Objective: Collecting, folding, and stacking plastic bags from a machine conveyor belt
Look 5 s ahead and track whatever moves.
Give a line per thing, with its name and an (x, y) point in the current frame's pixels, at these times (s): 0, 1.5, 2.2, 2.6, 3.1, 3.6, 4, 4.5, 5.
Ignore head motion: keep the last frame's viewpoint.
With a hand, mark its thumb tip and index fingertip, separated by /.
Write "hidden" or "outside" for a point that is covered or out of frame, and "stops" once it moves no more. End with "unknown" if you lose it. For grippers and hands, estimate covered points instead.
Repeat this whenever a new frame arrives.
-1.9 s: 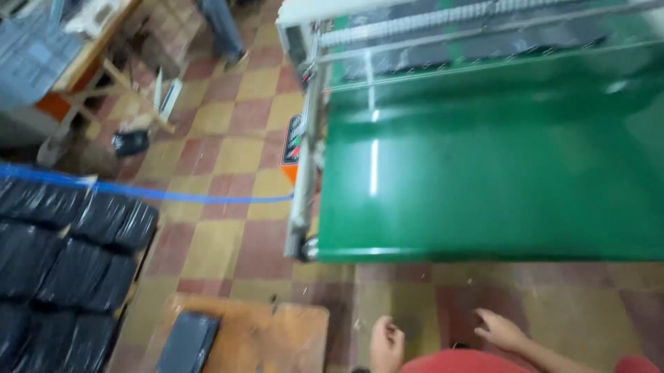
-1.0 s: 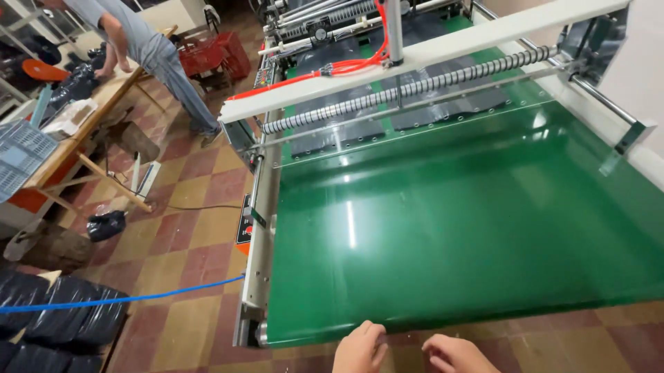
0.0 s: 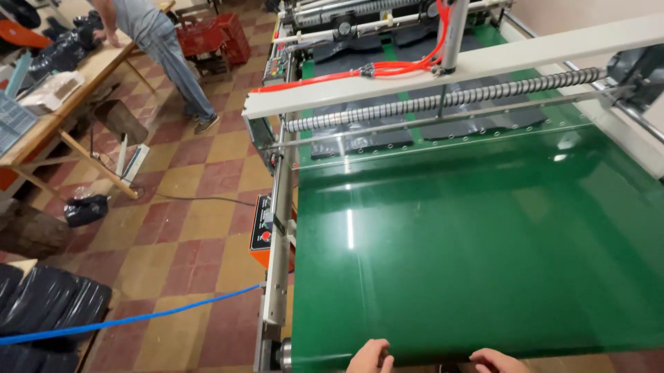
stack of black plastic bags: (359, 131) (359, 131) (359, 131) (359, 131) (359, 131) (391, 268) (413, 306) (383, 237) (376, 241)
stack of black plastic bags: (475, 112) (475, 112) (475, 112) (475, 112) (475, 112) (547, 275) (570, 311) (538, 253) (563, 266)
left hand: (390, 357)/(388, 346) (378, 363)/(379, 357) (406, 369)/(399, 354) outside/(430, 365) outside/(435, 326) outside/(389, 365) outside (353, 186)/(345, 182) (372, 205)/(366, 189)
right hand: (477, 363)/(472, 357) (474, 364)/(476, 351) (498, 364)/(513, 331) (534, 363)/(549, 323) (569, 366)/(556, 315) (621, 359)/(612, 348) outside (551, 184)/(546, 173) (400, 187)/(406, 161)

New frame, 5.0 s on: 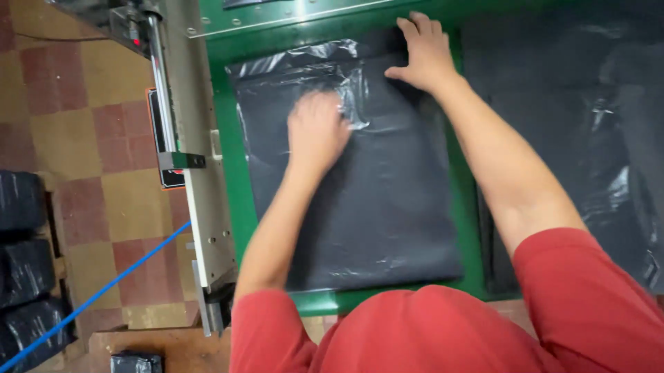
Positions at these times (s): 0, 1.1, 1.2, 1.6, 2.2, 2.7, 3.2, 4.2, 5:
stack of black plastic bags: (348, 171) (343, 160) (345, 166) (355, 217) (355, 249) (346, 205) (357, 198) (356, 212) (356, 212)
stack of black plastic bags: (576, 145) (576, 145) (576, 145) (576, 145) (576, 145) (576, 145) (576, 145) (520, 138) (531, 149)
left hand: (344, 121)/(333, 93) (327, 119)/(356, 125) (273, 121)/(332, 125) (245, 183)/(251, 180) (320, 309)/(299, 258) (243, 204)/(247, 210) (309, 200)/(291, 177) (505, 273)/(484, 272) (517, 242)/(500, 251)
right hand: (389, 71)/(405, 17) (394, 64)/(399, 43) unknown

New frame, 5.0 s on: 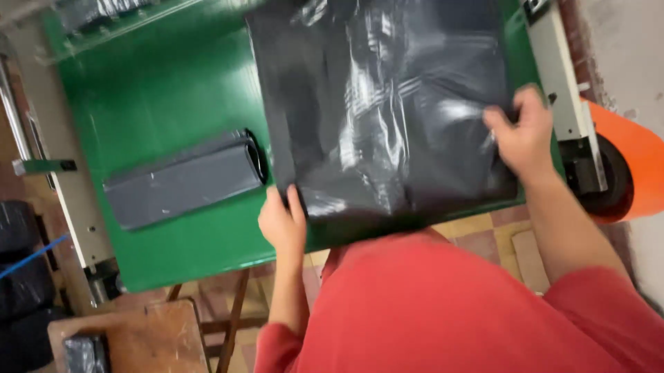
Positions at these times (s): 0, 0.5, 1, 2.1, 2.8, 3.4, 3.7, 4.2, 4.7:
stack of black plastic bags: (384, 109) (370, 102) (373, 109) (381, 149) (380, 119) (410, 107) (308, 153) (244, 148) (241, 148)
left hand: (293, 190)/(287, 200) (300, 189)/(291, 189) (397, 157)/(384, 120) (301, 145)/(280, 135) (262, 127)/(282, 135) (328, 146)/(314, 132) (193, 218)/(186, 206) (118, 183)/(105, 179) (153, 184)/(125, 174)
right hand: (484, 113)/(508, 112) (482, 142)/(492, 131) (439, 50)/(466, 19) (488, 180)/(465, 155) (432, 81)/(440, 79) (421, 111)/(445, 97) (325, 165)/(338, 152) (191, 162)/(197, 155) (205, 185)/(189, 156)

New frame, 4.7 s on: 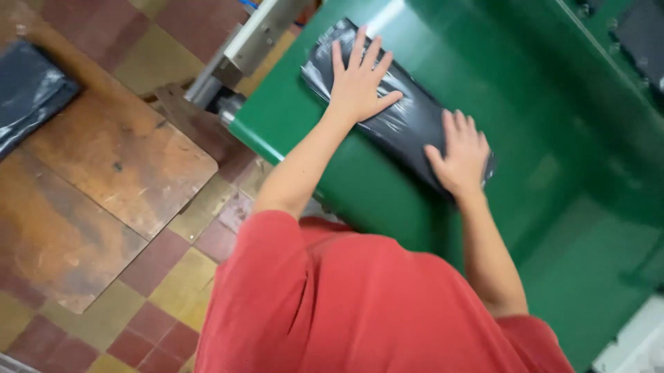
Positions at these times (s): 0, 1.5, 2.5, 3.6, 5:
stack of black plastic bags: (399, 112) (71, 177) (32, 154) hidden hidden
left hand: (401, 94)/(389, 52) outside outside (321, 15)/outside (334, 191)/(330, 194)
right hand: (429, 148)/(448, 115) (85, 130)/(88, 109) (50, 184)/(39, 165) (427, 241)/(421, 237) unknown

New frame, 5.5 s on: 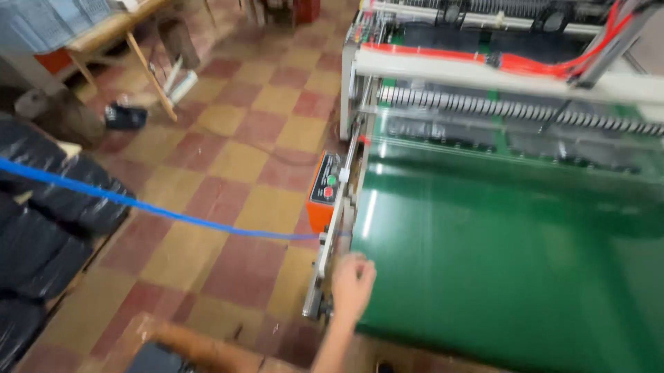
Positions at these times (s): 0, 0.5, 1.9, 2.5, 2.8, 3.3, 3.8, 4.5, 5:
stack of black plastic bags: (441, 116) (441, 116) (441, 116) (441, 116) (456, 291) (468, 332) (478, 197) (456, 245) (443, 253)
stack of black plastic bags: (565, 137) (565, 137) (565, 137) (565, 137) outside outside (658, 252) stops
left hand: (373, 265)/(367, 264) (354, 201)/(334, 188) (450, 364)/outside (434, 355)/(432, 361) (435, 371)/(434, 368) outside (477, 139)/(471, 145) (392, 302)/(380, 305) (487, 260)/(477, 246)

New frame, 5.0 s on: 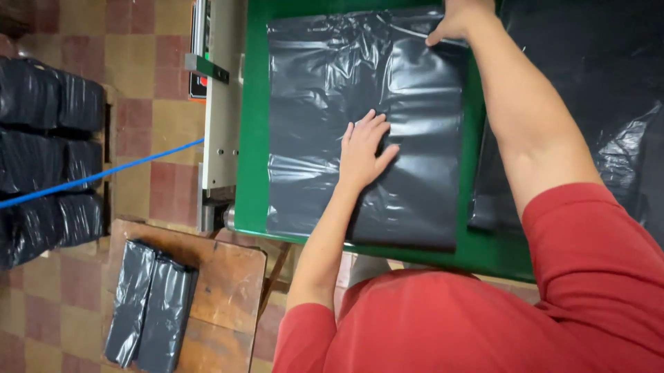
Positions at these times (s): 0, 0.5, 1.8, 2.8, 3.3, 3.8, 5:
stack of black plastic bags: (363, 130) (356, 153) (346, 153) (355, 156) stops
stack of black plastic bags: (591, 114) (591, 114) (591, 114) (639, 116) (661, 151) outside (645, 92)
left hand: (396, 145)/(389, 125) (277, 99)/(336, 99) (276, 151)/(263, 161) (490, 208)/(471, 200) (530, 162)/(492, 154) (524, 251)/(503, 245) outside
right hand: (427, 42)/outside (438, 124)/(450, 123) (416, 118)/(435, 110) outside outside outside outside

